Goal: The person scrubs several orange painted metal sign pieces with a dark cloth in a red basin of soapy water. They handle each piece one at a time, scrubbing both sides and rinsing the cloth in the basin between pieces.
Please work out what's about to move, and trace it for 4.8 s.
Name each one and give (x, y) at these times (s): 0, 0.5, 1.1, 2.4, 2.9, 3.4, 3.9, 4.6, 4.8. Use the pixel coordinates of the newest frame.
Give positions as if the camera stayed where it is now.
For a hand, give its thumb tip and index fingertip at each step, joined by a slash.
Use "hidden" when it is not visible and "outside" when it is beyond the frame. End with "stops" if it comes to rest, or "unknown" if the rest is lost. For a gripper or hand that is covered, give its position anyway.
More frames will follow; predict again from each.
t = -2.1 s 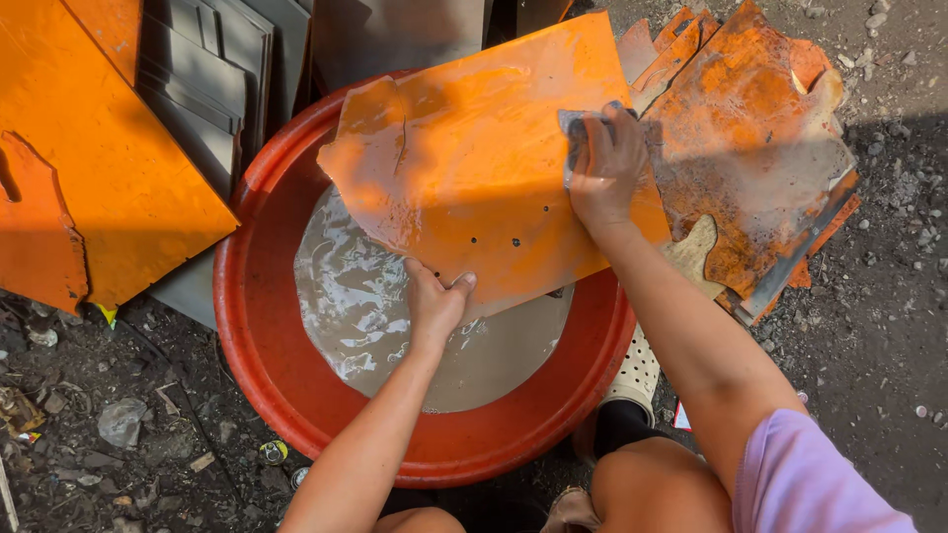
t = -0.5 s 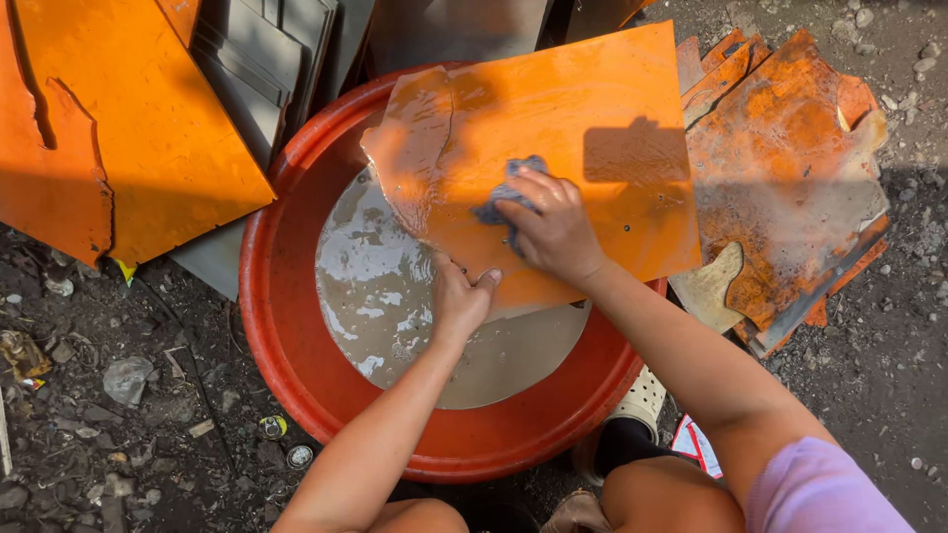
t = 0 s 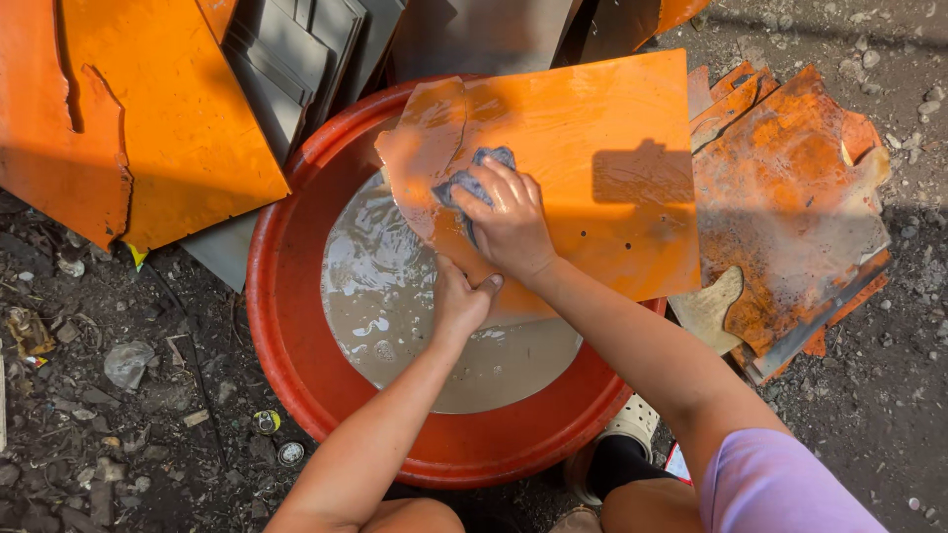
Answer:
smooth orange metal sheet with small holes: (551, 178) (544, 185) (539, 190) (546, 180) (551, 181) (566, 176) (562, 179) (572, 200) (565, 201)
dark blue-grey cloth: (471, 181) (629, 127) (640, 202) (633, 176) (479, 278) (510, 241) (416, 149) (493, 144) (594, 117)
left hand: (498, 276)/(463, 250) (497, 274)/(462, 245) (488, 274)/(461, 238) (488, 258)/(468, 226) (446, 237)/(466, 232) (473, 249)/(479, 243) (479, 265)/(457, 253) (480, 268)/(457, 259) (482, 261)/(463, 249)
right hand: (483, 214)/(464, 190) (626, 144)/(625, 106) (629, 219)/(628, 194) (629, 187)/(626, 164) (492, 325)/(469, 318) (523, 277)/(501, 269) (420, 195)/(400, 176) (482, 178)/(472, 152) (592, 137)/(585, 101)

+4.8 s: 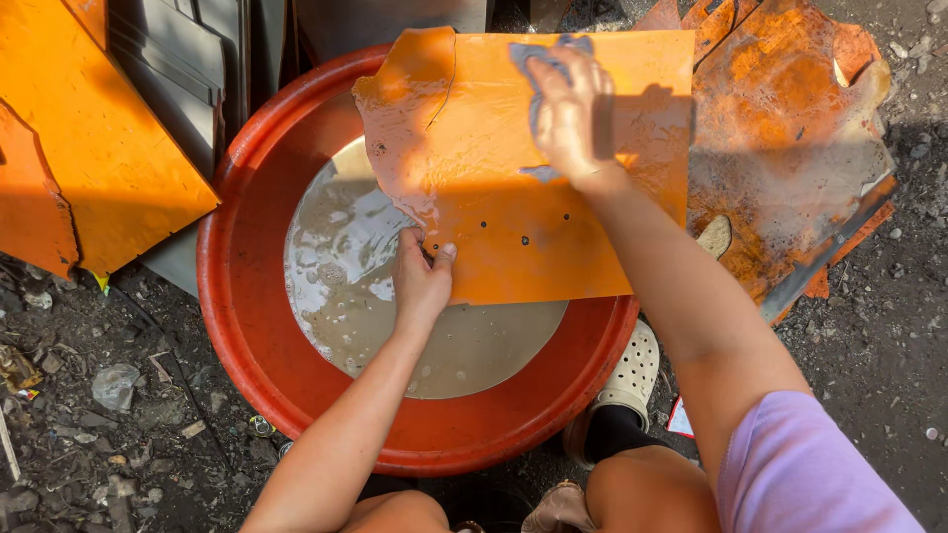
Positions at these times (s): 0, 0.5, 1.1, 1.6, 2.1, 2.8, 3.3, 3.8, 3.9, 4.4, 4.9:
smooth orange metal sheet with small holes: (530, 166) (524, 167) (512, 150) (503, 155) (504, 141) (505, 145) (533, 148) (529, 153) (535, 166) (603, 91) (836, 61)
dark blue-grey cloth: (545, 68) (477, 174) (475, 151) (588, 120) (500, 226) (578, 93) (572, 187) (618, 192) (616, 202) (688, 232) hidden
left hand: (450, 240)/(429, 231) (445, 245)/(420, 240) (442, 244)/(409, 245) (437, 249)/(347, 186) (438, 232)/(350, 183) (450, 220)/(357, 183) (460, 215)/(381, 187) (467, 172)/(420, 159) (479, 169)/(434, 158) (632, 145)/(596, 122) (833, 148)/(791, 114)
right hand: (546, 91)/(532, 52) (469, 209)/(452, 185) (462, 190)/(451, 160) (574, 148)/(571, 126) (506, 273)/(487, 253) (561, 127)/(554, 90) (566, 234)/(546, 202) (621, 232)/(591, 207) (617, 203)/(587, 179) (667, 278)/(674, 179) (773, 176)/(783, 148)

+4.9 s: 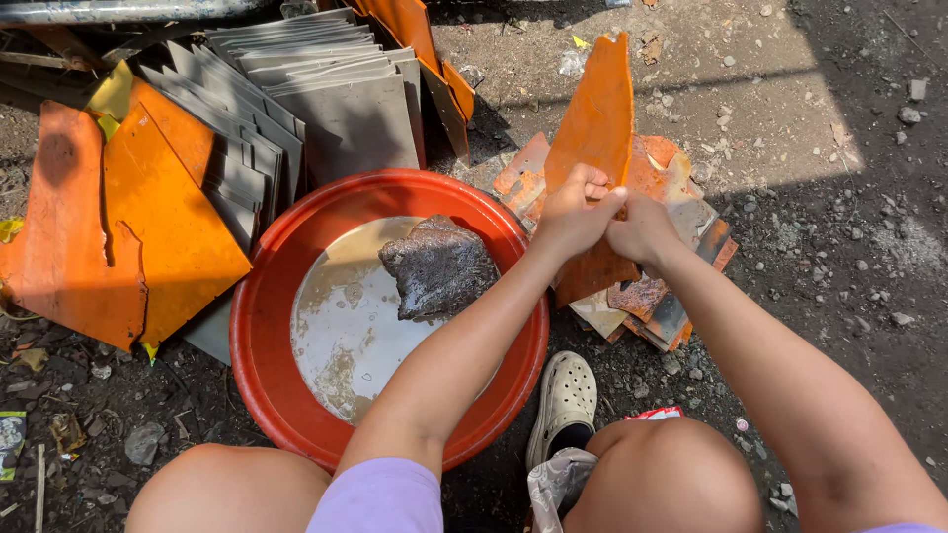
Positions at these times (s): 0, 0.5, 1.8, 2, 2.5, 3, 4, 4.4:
smooth orange metal sheet with small holes: (595, 155) (532, 58) (480, 115) stops
dark blue-grey cloth: hidden hidden (660, 268) (656, 274) (670, 275) (533, 355) (457, 399) (452, 361)
dirty jagged orange metal sheet: (664, 207) (664, 207) (664, 207) (631, 212) (628, 214) (496, 265) (446, 251) (452, 245)
left hand: (618, 200)/(598, 187) (489, 324)/(432, 261) (522, 248)/(514, 210) (550, 221)/(527, 190) (538, 212)/(523, 204) (388, 247)/(382, 237) (361, 320)/(362, 330) (385, 379)/(367, 373)
right hand: (604, 224)/(610, 209) (554, 90)/(551, 63) (664, 247)/(683, 244) (652, 260)/(686, 261) (671, 261)/(681, 259) (540, 352)/(540, 328) (484, 396)/(466, 397) (449, 386)/(446, 349)

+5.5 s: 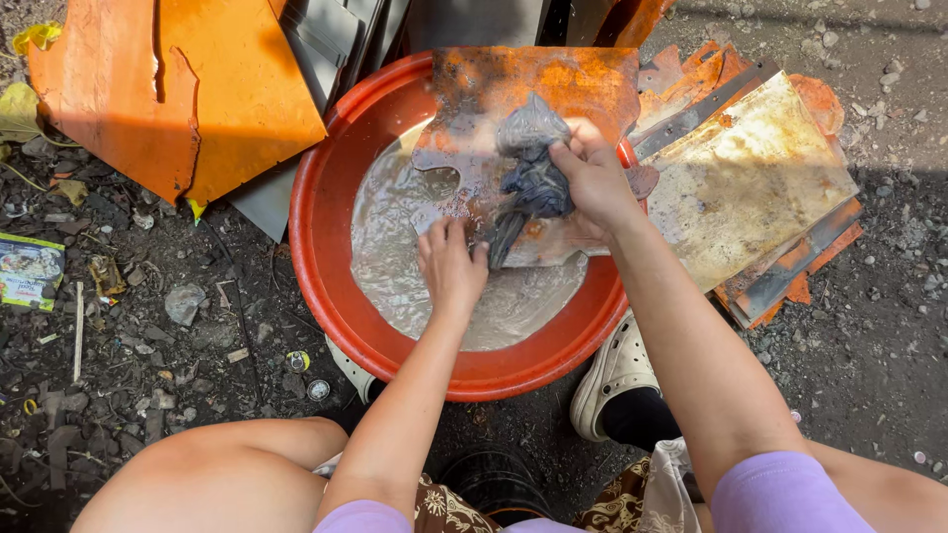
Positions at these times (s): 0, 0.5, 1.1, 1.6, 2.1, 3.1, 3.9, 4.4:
dark blue-grey cloth: (536, 170) (533, 157) (549, 189) (513, 112) (485, 164) (508, 129) (501, 150) (528, 199)
left hand: (482, 250)/(460, 223) (492, 197)/(479, 182) (550, 219)/(551, 190) (530, 127)/(517, 105) (487, 177)/(472, 157) (518, 140)/(503, 123) (502, 159)/(490, 143) (528, 218)/(524, 189)
right hand: (552, 144)/(545, 130) (568, 157)/(560, 135) (564, 221)/(608, 188) (551, 234)/(584, 203) (548, 231)/(581, 202) stops

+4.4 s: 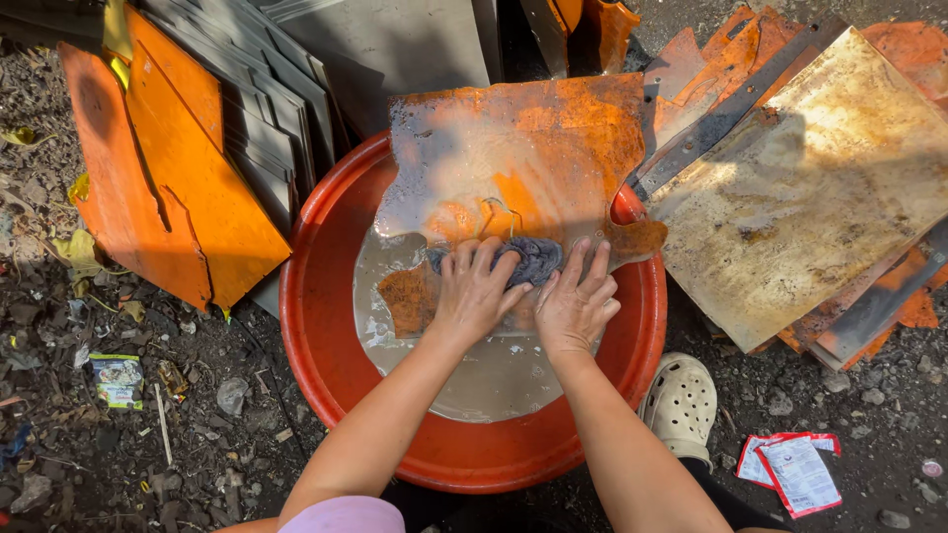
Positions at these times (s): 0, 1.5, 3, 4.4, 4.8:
dark blue-grey cloth: (518, 261) (424, 212) (531, 180) (604, 254) (563, 265)
left hand: (523, 280)/(511, 251) (468, 223)/(455, 221) (549, 311)/(467, 232) (548, 311)/(479, 226) (551, 304)/(479, 223)
right hand: (556, 275)/(584, 240) (559, 278)/(588, 244) (537, 189)/(544, 177) (614, 268)/(615, 254) (567, 292)/(570, 279)

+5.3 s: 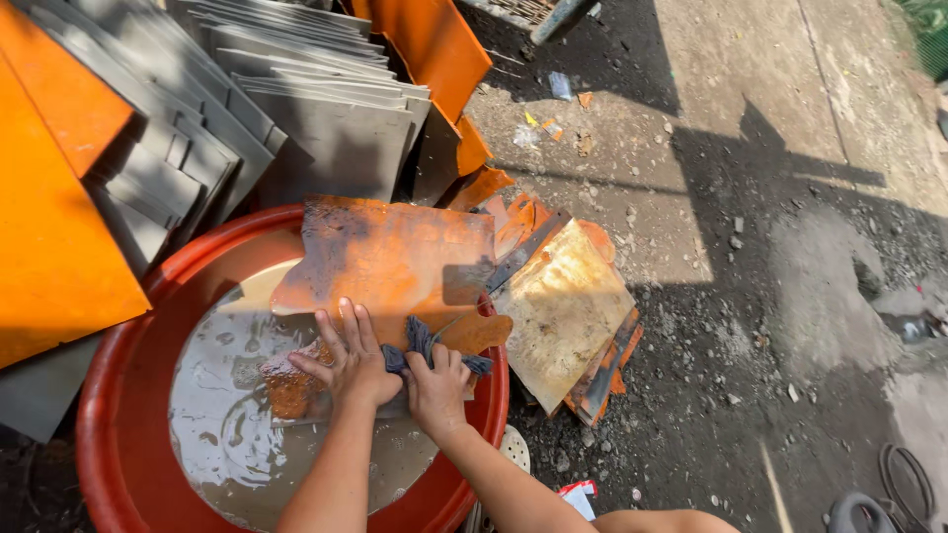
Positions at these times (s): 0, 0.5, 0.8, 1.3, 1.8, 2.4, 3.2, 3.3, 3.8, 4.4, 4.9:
dark blue-grey cloth: (430, 352) (439, 331) (461, 302) (458, 284) (457, 231) (463, 236) (381, 428) (368, 447) (397, 344) (373, 299) (425, 285)
yellow heart-shaped leaf: hidden hidden hidden hidden (64, 267) (64, 267) (300, 263) (290, 279) (148, 354) outside outside
left hand: (388, 381)/(351, 301) (403, 379)/(354, 301) (416, 382)/(356, 309) (401, 386)/(355, 310) (414, 391)/(354, 311) (412, 390)/(349, 311) (302, 271)/(272, 237) (292, 289)/(263, 258) (155, 349)/(144, 305) outside (106, 380)/(61, 323)
right hand: (409, 371)/(410, 354) (429, 357)/(438, 326) (463, 313)/(469, 295) (432, 301)/(438, 296) (448, 239)/(460, 239) (450, 250)/(462, 248) (383, 431)/(385, 419) (366, 446)/(369, 429) (390, 333)/(399, 304) (366, 271)/(374, 251) (434, 272)/(436, 247)

